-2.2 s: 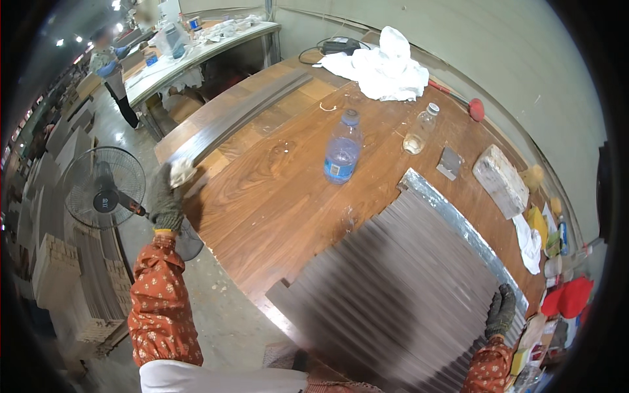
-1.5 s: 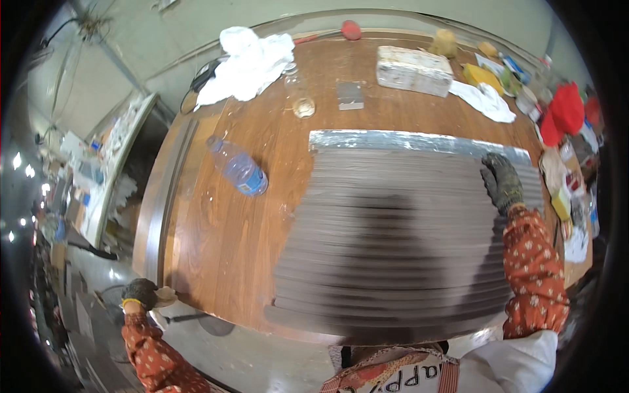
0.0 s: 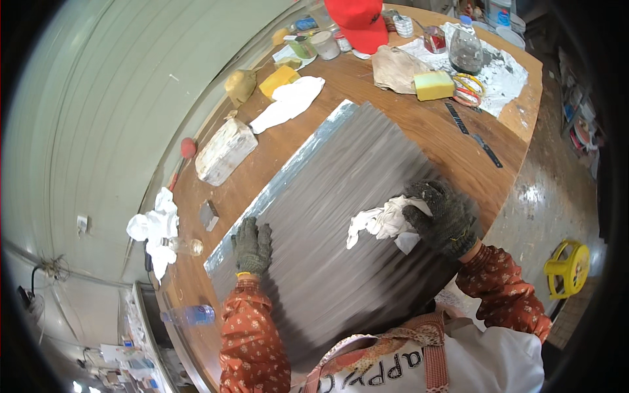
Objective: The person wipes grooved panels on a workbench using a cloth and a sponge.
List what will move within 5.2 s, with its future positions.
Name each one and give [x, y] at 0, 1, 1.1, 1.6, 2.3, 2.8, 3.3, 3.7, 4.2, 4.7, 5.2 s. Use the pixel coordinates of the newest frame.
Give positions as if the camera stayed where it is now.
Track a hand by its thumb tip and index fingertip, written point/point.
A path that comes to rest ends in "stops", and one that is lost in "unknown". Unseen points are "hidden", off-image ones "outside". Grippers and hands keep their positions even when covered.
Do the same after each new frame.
crumpled off-white rag: [390, 220] [404, 211] [412, 201] [341, 244] [298, 273] [303, 273] [290, 281] [276, 294] [278, 308] [237, 315] [330, 199]
plastic water bottle with blue label: [190, 315] [190, 315] [190, 315] [190, 315] [190, 315] [197, 312] [192, 299] [226, 308] [212, 316] [192, 316] [188, 325]
set of gray-brown grooved panel strips: [339, 226] [331, 267] [331, 269] [305, 277] stops
left hand: [267, 230]/[255, 222] [276, 227]/[272, 227] [278, 226]/[274, 227] [337, 271]/[323, 234] [248, 304]/[233, 293] [192, 303]/[174, 314] [214, 306]/[179, 287] [235, 315]/[219, 290] [229, 320]/[225, 299] [211, 321]/[183, 305] [222, 330]/[219, 329]
right hand: [406, 215]/[409, 190] [423, 198]/[423, 183] [431, 184]/[432, 170] [339, 243]/[331, 217] [294, 276]/[293, 256] [300, 274]/[294, 263] [280, 281]/[282, 274] [272, 292]/[266, 286] [270, 304]/[269, 304] [240, 323]/[230, 311] [332, 192]/[329, 182]

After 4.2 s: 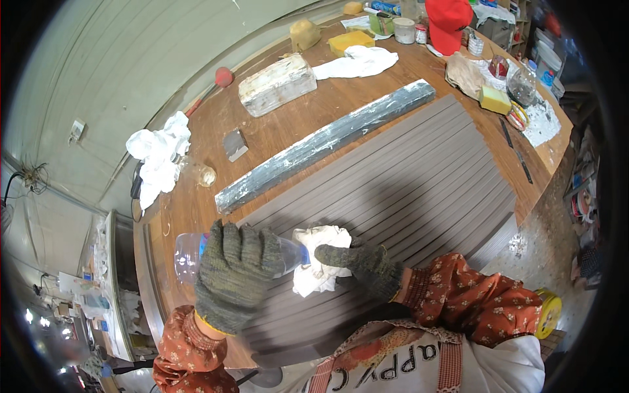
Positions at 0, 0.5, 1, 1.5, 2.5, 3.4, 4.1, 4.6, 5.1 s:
crumpled off-white rag: [319, 259] [271, 258] [408, 154] [374, 160] [395, 139] [367, 177] [283, 238] [352, 197] [397, 170]
plastic water bottle with blue label: [236, 255] [186, 254] [178, 266] stops
set of gray-brown grooved panel strips: [374, 226] [374, 226] [374, 226] [374, 226] [347, 236] [352, 231] [359, 236] stops
left hand: [256, 264]/[264, 234] [211, 264]/[179, 238] [210, 279]/[206, 277] [268, 208]/[263, 206] [271, 197]/[264, 206] [272, 196]/[265, 200] [256, 208]/[247, 208] [253, 208]/[245, 207] [249, 210]/[242, 209]
right hand: [320, 251]/[308, 253] [279, 269]/[267, 252] [421, 146]/[412, 138] [372, 182]/[366, 147] [384, 153]/[393, 123] [363, 195]/[352, 162] [302, 244]/[269, 226] [362, 217]/[334, 198] [403, 196]/[379, 171]

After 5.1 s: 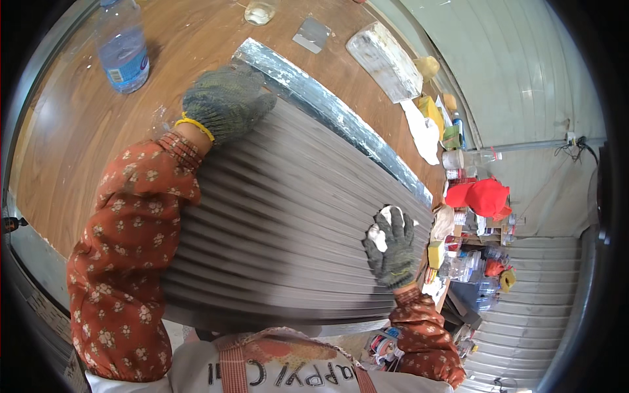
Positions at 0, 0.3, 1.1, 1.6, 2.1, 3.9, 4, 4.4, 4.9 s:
crumpled off-white rag: [383, 228] [288, 168] [367, 210] [273, 166] [251, 161] [360, 146] [359, 140] [316, 125] [426, 208]
left hand: [265, 97]/[254, 83] [267, 102]/[258, 89] [271, 103]/[261, 84] [276, 102]/[263, 86] [279, 102]/[268, 88] [265, 89]/[265, 81] [268, 88]/[268, 80] [248, 92]/[253, 81] [248, 86]/[250, 77]
right hand: [362, 242]/[375, 214] [282, 200]/[272, 162] [357, 234]/[365, 199] [274, 190]/[272, 152] [265, 187]/[260, 148] [343, 152]/[346, 143] [343, 149]/[345, 142] [309, 144]/[319, 119] [422, 210]/[424, 210]

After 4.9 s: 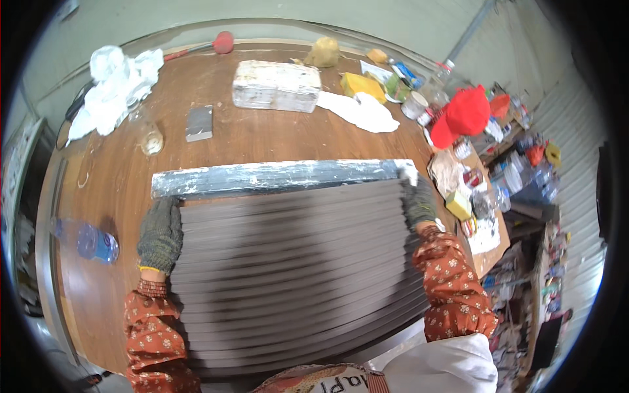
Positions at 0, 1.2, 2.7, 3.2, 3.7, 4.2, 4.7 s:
crumpled off-white rag: [409, 176] [257, 294] [396, 308] [410, 304] [415, 291] [430, 286] [463, 258]
set of gray-brown grooved panel strips: [295, 275] [295, 275] [316, 259] [317, 267] [288, 267] [316, 271] [331, 274]
left hand: [175, 211]/[174, 201] [171, 209]/[170, 204] [253, 228]/[234, 224] [216, 254]/[207, 231] [133, 374]/[122, 364] outside/[129, 389] [148, 383]/[127, 376]
right hand: [404, 182]/[410, 178] [258, 291]/[256, 267] [386, 320]/[405, 297] [409, 311]/[411, 290] [405, 308]/[426, 277] [416, 300]/[431, 276] [452, 264]/[458, 250]

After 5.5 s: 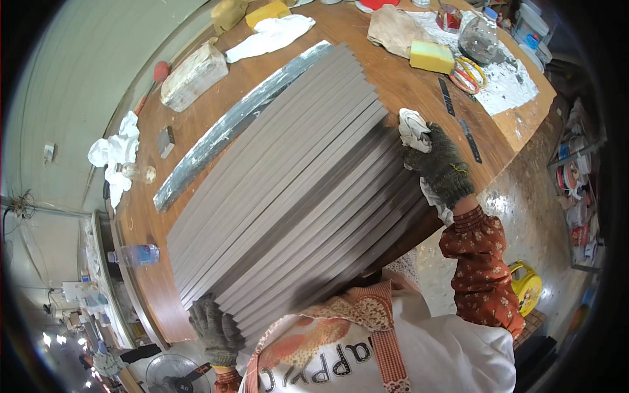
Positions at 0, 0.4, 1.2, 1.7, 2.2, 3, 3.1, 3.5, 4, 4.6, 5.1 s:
crumpled off-white rag: [415, 132] [427, 128] [402, 149] [419, 137] [374, 139] [312, 188] [349, 149] [314, 187] [279, 219] [464, 154] [387, 179]
left hand: [226, 320]/[207, 303] [282, 270]/[289, 252] [290, 267]/[301, 245] [290, 268]/[298, 243] [288, 270]/[297, 244] [287, 271]/[297, 252] [288, 270]/[299, 252] [289, 276]/[301, 253] [291, 272]/[300, 256] [264, 317]/[265, 296] [256, 303]/[262, 292]
right hand: [404, 154]/[417, 134] [416, 150]/[432, 127] [403, 174]/[412, 147] [416, 158]/[427, 133] [367, 156]/[384, 138] [331, 213]/[325, 183] [347, 181]/[342, 158] [329, 205]/[316, 189] [295, 220]/[293, 201] [461, 162]/[465, 155] [385, 213]/[387, 186]

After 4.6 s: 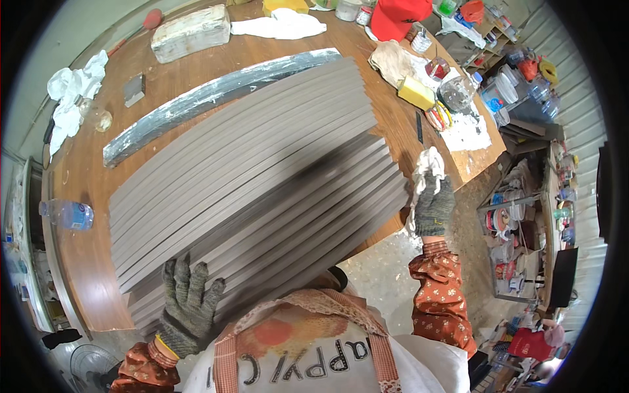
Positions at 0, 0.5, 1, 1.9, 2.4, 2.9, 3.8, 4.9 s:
crumpled off-white rag: [428, 172] [367, 176] [325, 204] [348, 178] [404, 148] [348, 132] [205, 234] [182, 275]
left hand: [215, 306]/[224, 280] [205, 290]/[219, 276] [209, 292]/[213, 278] [200, 323]/[201, 279] [210, 322]/[215, 278] [220, 320]/[220, 267] [228, 291]/[227, 269] [170, 320]/[141, 299]
right hand: [425, 177]/[427, 174] [360, 206]/[365, 183] [327, 236]/[335, 210] [341, 210]/[334, 190] [399, 169]/[404, 160] [353, 144]/[363, 132] [216, 255]/[223, 239] [196, 286]/[193, 279]

